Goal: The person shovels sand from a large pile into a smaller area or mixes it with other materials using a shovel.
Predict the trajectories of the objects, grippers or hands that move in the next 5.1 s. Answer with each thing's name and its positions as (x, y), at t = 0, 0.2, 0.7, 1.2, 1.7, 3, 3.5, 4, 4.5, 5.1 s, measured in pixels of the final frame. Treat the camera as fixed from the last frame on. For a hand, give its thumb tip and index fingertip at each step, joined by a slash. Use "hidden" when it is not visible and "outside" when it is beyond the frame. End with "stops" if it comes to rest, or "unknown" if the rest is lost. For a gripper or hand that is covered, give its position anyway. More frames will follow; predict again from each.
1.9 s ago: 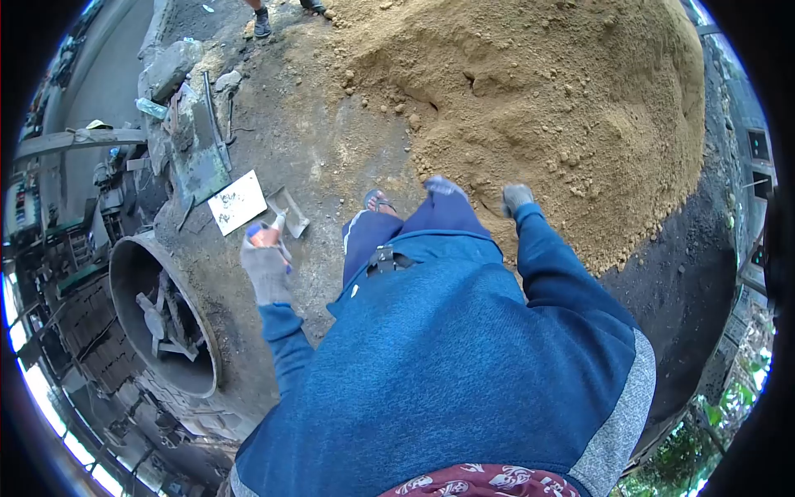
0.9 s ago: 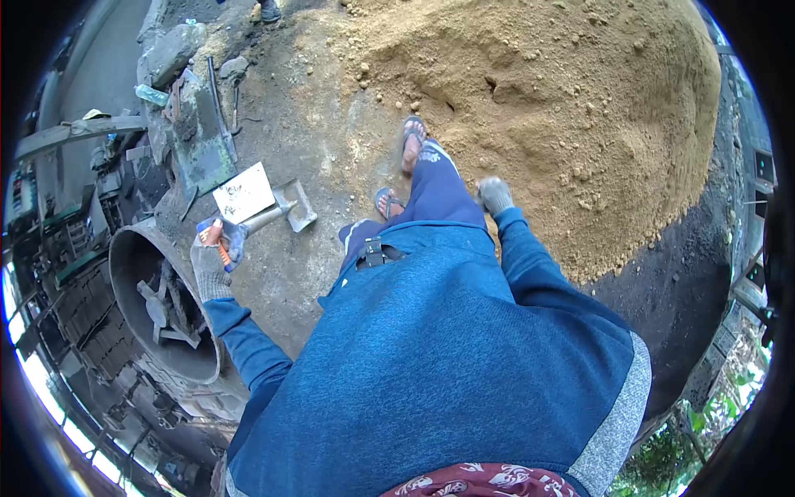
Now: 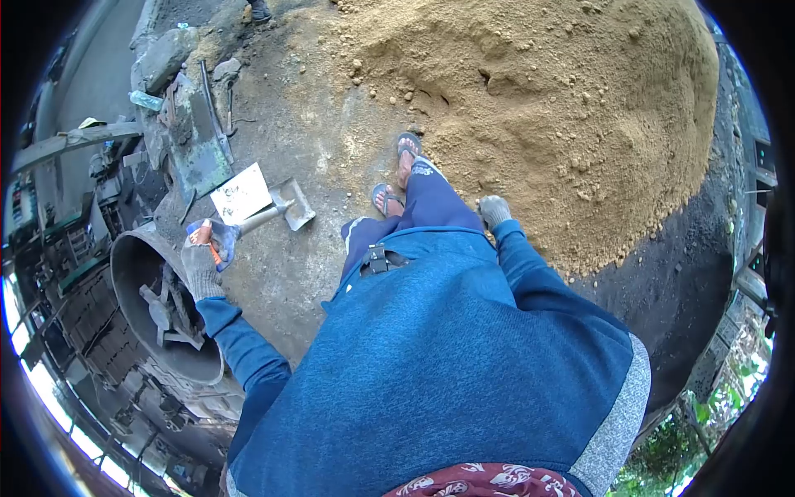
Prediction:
shovel with wooden shaft and blue D-handle: (257, 220) (255, 212) (284, 164) (283, 185) (287, 178) hidden (408, 315) (362, 331) (381, 344) (417, 322)
small gray-brown stone: (417, 130) (417, 130) (417, 130) (403, 118) hidden hidden hidden hidden hidden hidden
left hand: (204, 221)/(211, 233) (212, 229)/(213, 236) (226, 203)/(221, 216) (236, 210)/(232, 220) (253, 227)/(247, 228) (478, 277)/(469, 282) (473, 310)/(464, 312) (405, 346)/(398, 340) (395, 349)/(386, 350) (349, 408)/(362, 396)
right hand: (475, 204)/(482, 210) (474, 208)/(480, 211) (415, 138)/(418, 139) (404, 127)/(409, 125) (413, 177)/(420, 175) (480, 395)/(483, 395) (605, 477)/(609, 469) (502, 335)/(503, 336) (528, 287)/(529, 291) (450, 247)/(441, 253)

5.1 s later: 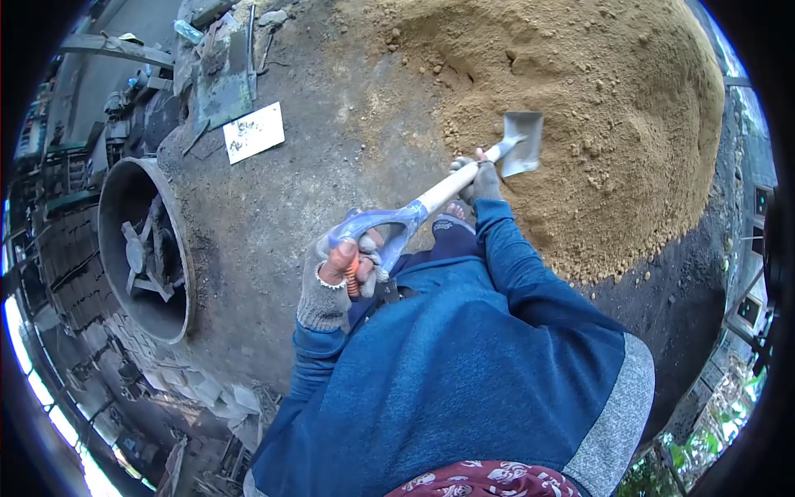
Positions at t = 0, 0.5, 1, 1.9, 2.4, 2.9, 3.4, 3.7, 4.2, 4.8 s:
shovel with wooden shaft and blue D-handle: (445, 190) (365, 223) (403, 161) (437, 189) (427, 177) (507, 191) (498, 220) (397, 246) (475, 239) (641, 258)
left hand: (348, 241)/(368, 243) (269, 318)/(286, 327) (326, 190)/(336, 198) (337, 219)/(348, 223) (358, 195)/(362, 201) (417, 199)/(421, 206) (414, 235)/(422, 243) (290, 298)/(301, 309) (392, 261)/(395, 274) (655, 290)/(652, 284)
right hand: (477, 150)/(467, 156) (355, 232)/(351, 234) (409, 150)/(407, 151) (441, 183)/(439, 183) (426, 171)/(421, 171) (516, 182)/(514, 181) (501, 207)/(494, 208) (386, 241)/(378, 245) (456, 231)/(452, 232) (631, 237)/(626, 235)

